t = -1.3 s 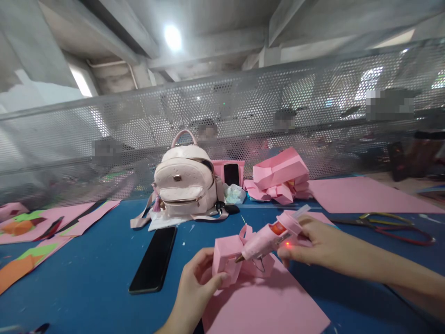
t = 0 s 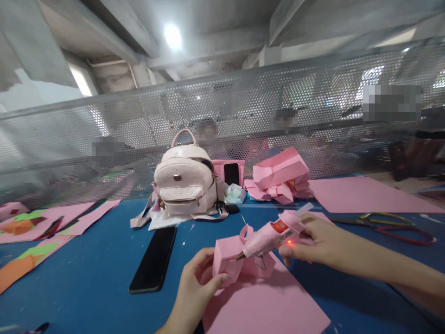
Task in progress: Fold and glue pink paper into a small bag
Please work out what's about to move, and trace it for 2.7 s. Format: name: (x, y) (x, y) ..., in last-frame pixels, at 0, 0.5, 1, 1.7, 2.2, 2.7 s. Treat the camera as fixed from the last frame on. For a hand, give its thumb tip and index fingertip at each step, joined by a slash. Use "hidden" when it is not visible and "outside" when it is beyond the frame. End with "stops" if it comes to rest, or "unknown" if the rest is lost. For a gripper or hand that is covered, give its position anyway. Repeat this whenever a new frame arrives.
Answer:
right hand: (277, 251)/(286, 262) (275, 250)/(277, 256) (276, 249)/(275, 256) (275, 248)/(275, 257) (274, 249)/(275, 260) (271, 241)/(278, 251)

